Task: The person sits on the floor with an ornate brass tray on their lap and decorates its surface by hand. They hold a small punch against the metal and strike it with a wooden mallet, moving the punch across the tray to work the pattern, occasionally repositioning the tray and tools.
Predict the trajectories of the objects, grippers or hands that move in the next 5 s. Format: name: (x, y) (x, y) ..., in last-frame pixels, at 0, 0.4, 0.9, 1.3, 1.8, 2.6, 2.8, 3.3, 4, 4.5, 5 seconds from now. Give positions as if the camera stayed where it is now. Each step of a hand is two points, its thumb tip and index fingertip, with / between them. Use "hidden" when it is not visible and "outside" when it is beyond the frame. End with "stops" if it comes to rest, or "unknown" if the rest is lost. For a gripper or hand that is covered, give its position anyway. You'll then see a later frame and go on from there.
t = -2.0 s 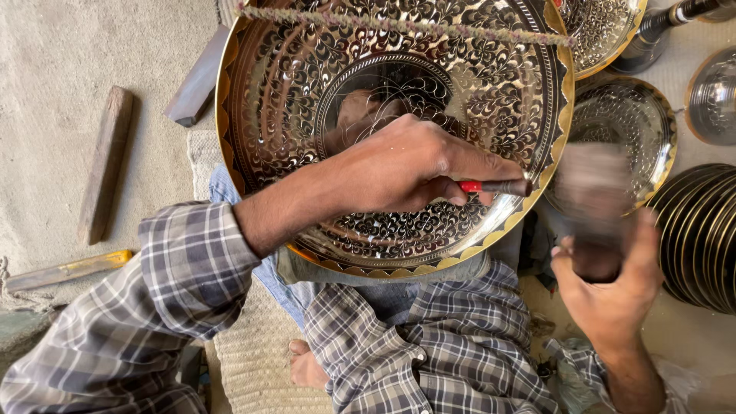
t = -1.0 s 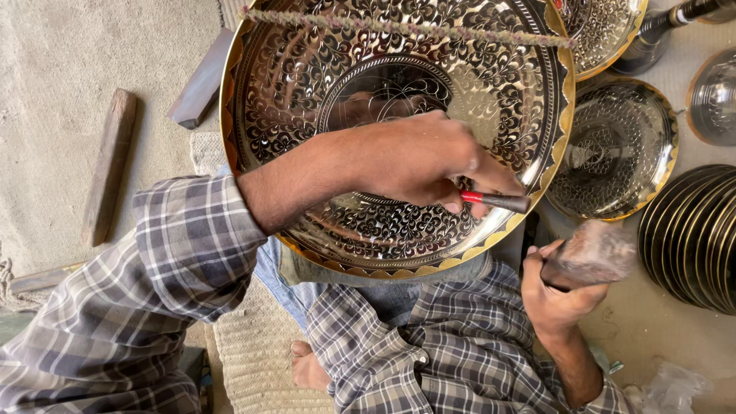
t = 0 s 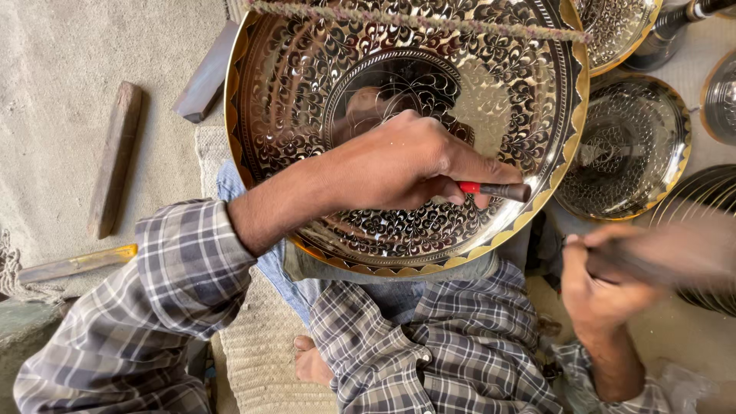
small metal punch with red band: (492, 189) (460, 148) (404, 162) (396, 165) (486, 162) (498, 192) (499, 200) (494, 214) (487, 215) (483, 212) (460, 161)
dark wooden mallet: (661, 258) (644, 122) (524, 122) (525, 127) (663, 132) (597, 200) (574, 219) (592, 234) (578, 245) (629, 267) (632, 170)
left hand: (463, 197)/(521, 179) (443, 164)/(466, 127) (412, 165)/(398, 129) (411, 164)/(384, 146) (471, 180)/(514, 142) (469, 203)/(530, 182) (473, 207)/(534, 188) (465, 221)/(529, 213) (458, 221)/(519, 219) (452, 215)/(509, 209) (434, 176)/(470, 138)
right hand: (575, 237)/(617, 233) (591, 199)/(659, 114) (641, 149)/(567, 85) (650, 145)/(555, 86) (638, 195)/(700, 159) (571, 241)/(609, 204) (556, 253)/(599, 217) (546, 253)/(581, 235) (545, 252)/(606, 244) (553, 247)/(646, 252) (597, 218)/(674, 181)

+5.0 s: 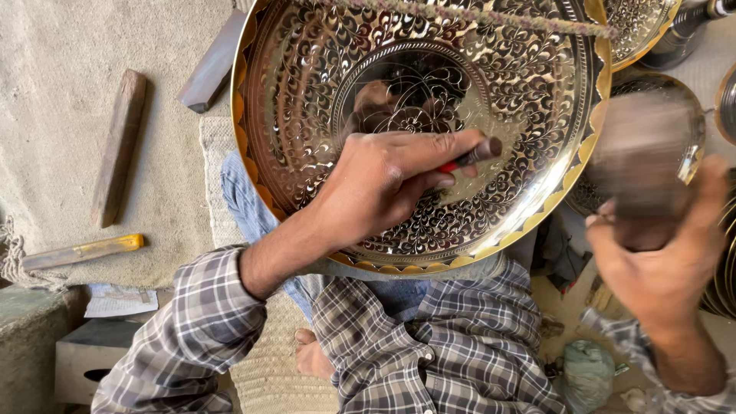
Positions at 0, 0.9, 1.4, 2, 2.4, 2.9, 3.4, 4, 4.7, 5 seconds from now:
small metal punch with red band: (469, 158) (429, 150) (405, 160) (415, 167) (405, 152) (432, 154) (420, 142) (462, 128) (428, 115) (422, 113)
dark wooden mallet: (644, 170) (660, 80) (558, 70) (525, 129) (604, 71) (543, 129) (588, 104) (657, 107) (654, 184) (710, 101)
left hand: (441, 172)/(480, 134) (420, 169)/(426, 131) (414, 169)/(404, 145) (417, 174)/(430, 141) (414, 169)/(403, 142) (419, 169)/(436, 122) (431, 155)/(435, 120) (460, 138)/(483, 103) (432, 137)/(422, 96) (431, 137)/(419, 89)
right hand: (605, 219)/(688, 182) (610, 155)/(622, 127) (627, 141)/(580, 74) (619, 174)/(585, 105) (618, 161)/(577, 73) (615, 183)/(586, 91) (604, 179)/(645, 82) (622, 186)/(708, 113) (572, 216)/(627, 191) (631, 178)/(644, 168)

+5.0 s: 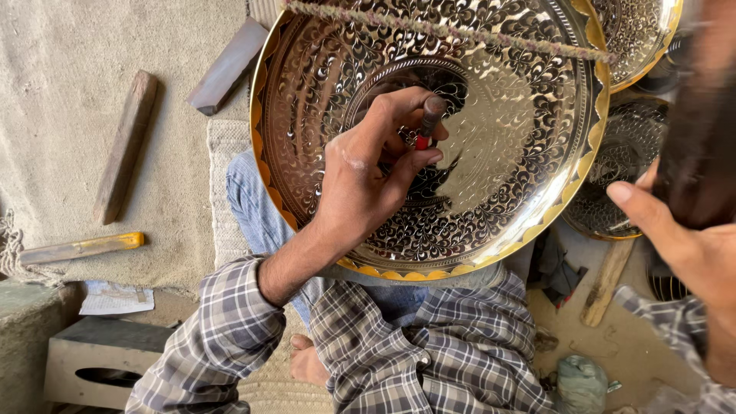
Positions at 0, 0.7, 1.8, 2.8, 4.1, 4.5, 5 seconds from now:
small metal punch with red band: (427, 125) (476, 154) (464, 134) (399, 141) (455, 143) (475, 164) (452, 141)
dark wooden mallet: (701, 127) (681, 119) (648, 185) (608, 61) (718, 203) (577, 176) (600, 187)
left hand: (434, 149)/(425, 103) (463, 165)/(497, 128) (459, 154)/(479, 103) (411, 153)/(393, 125) (439, 169)/(466, 121) (444, 180)/(492, 143) (444, 149)/(473, 124)
right hand: (626, 197)/(638, 187) (603, 217)/(655, 152) (592, 236)/(675, 191) (635, 131)/(604, 74) (643, 210)/(670, 198) (602, 229)/(628, 178) (585, 231)/(634, 175)

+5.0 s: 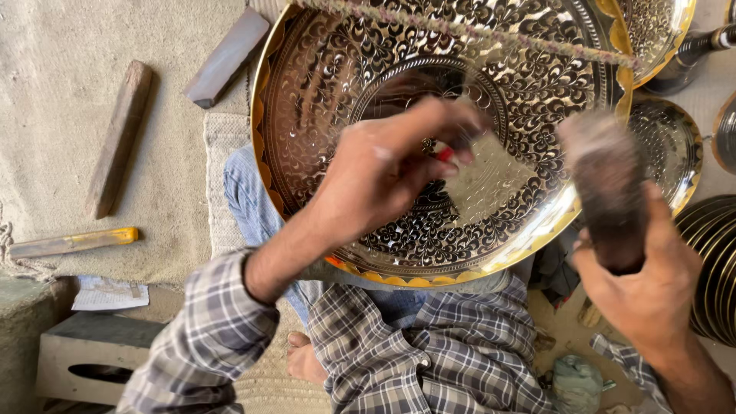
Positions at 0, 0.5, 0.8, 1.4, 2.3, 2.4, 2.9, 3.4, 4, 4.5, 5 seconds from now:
small metal punch with red band: (459, 141) (431, 141) (407, 146) (407, 143) (500, 184) (504, 193) (504, 180) (479, 173) (417, 135) (386, 157) (439, 150)
dark wooden mallet: (606, 190) (634, 98) (537, 84) (553, 63) (634, 193) (641, 211) (606, 223) (666, 264) (585, 100) (475, 105) (554, 114)
left hand: (450, 148)/(482, 124) (428, 165)/(425, 136) (417, 162)/(404, 128) (425, 160)/(400, 127) (466, 193)/(523, 171) (470, 198)/(534, 182) (475, 189)/(538, 178) (451, 187)/(509, 158) (421, 148)/(427, 110) (399, 161)/(374, 141) (439, 159)/(453, 126)
right hand: (588, 233)/(642, 179) (642, 181)/(657, 132) (644, 142)/(592, 67) (632, 85)/(604, 36) (592, 243)/(650, 202) (577, 249)/(635, 219) (561, 256)/(643, 225) (608, 242)/(682, 202) (632, 164)/(613, 87) (605, 136)/(534, 72) (630, 176)/(629, 91)

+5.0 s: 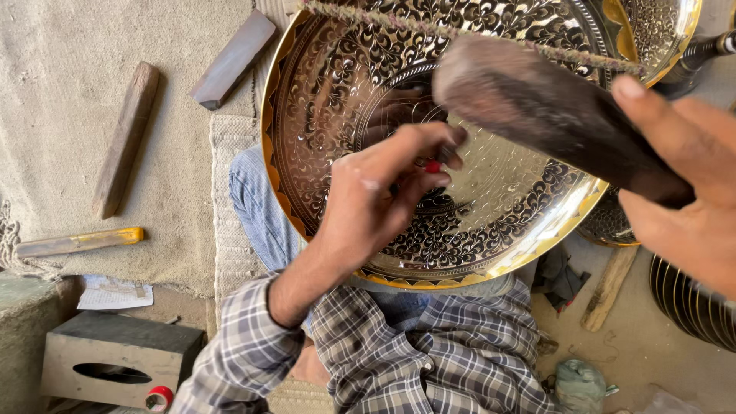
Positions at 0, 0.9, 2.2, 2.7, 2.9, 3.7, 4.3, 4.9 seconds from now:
small metal punch with red band: (443, 154) (412, 152) (495, 211) (500, 131) (468, 113) (393, 102) (421, 118) (385, 121)
dark wooden mallet: (558, 118) (531, 86) (630, 240) (607, 246) (642, 249) (679, 264) (550, 97) (526, 75)
left hand: (443, 163)/(457, 130) (421, 170)/(410, 138) (470, 214)/(518, 200) (481, 161)/(526, 109) (457, 138)/(484, 93) (409, 126)/(394, 76) (413, 136)/(423, 90) (402, 136)/(375, 93)
right hand: (634, 181)/(633, 97) (623, 154)/(554, 89) (560, 267)/(647, 240) (546, 274)/(642, 254) (543, 267)/(628, 244) (610, 292)/(652, 224) (619, 174)/(638, 114) (608, 114)/(585, 26)

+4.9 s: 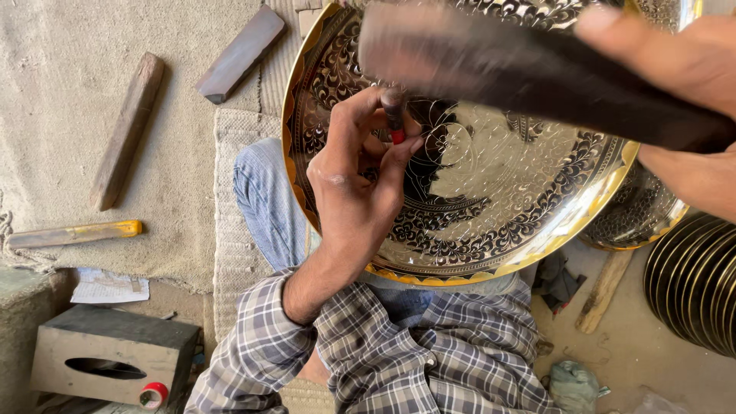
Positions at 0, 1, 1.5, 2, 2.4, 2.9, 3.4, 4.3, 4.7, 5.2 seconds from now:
small metal punch with red band: (394, 120) (467, 149) (474, 204) (484, 204) (480, 202) (402, 129) (417, 135) (475, 213) (468, 228) (484, 218)
dark wooden mallet: (535, 78) (684, 143) (560, 259) (620, 289) (570, 258) (586, 169) (566, 114) (545, 253) (530, 267) (579, 279)
left hand: (410, 135)/(387, 91) (442, 169)/(481, 124) (443, 208)/(504, 199) (455, 212)/(520, 201) (452, 206)/(510, 195) (413, 150)/(401, 106) (422, 151)/(416, 112) (444, 213)/(497, 209) (443, 231)/(498, 232) (452, 227)/(509, 221)
right hand: (612, 119)/(596, 32) (602, 236)/(657, 177) (536, 288)/(598, 273) (531, 295)/(629, 293) (538, 289)/(600, 273) (615, 228)/(651, 181) (613, 182)/(611, 117) (538, 290)/(577, 274) (528, 291)/(561, 288) (538, 295)/(561, 297)

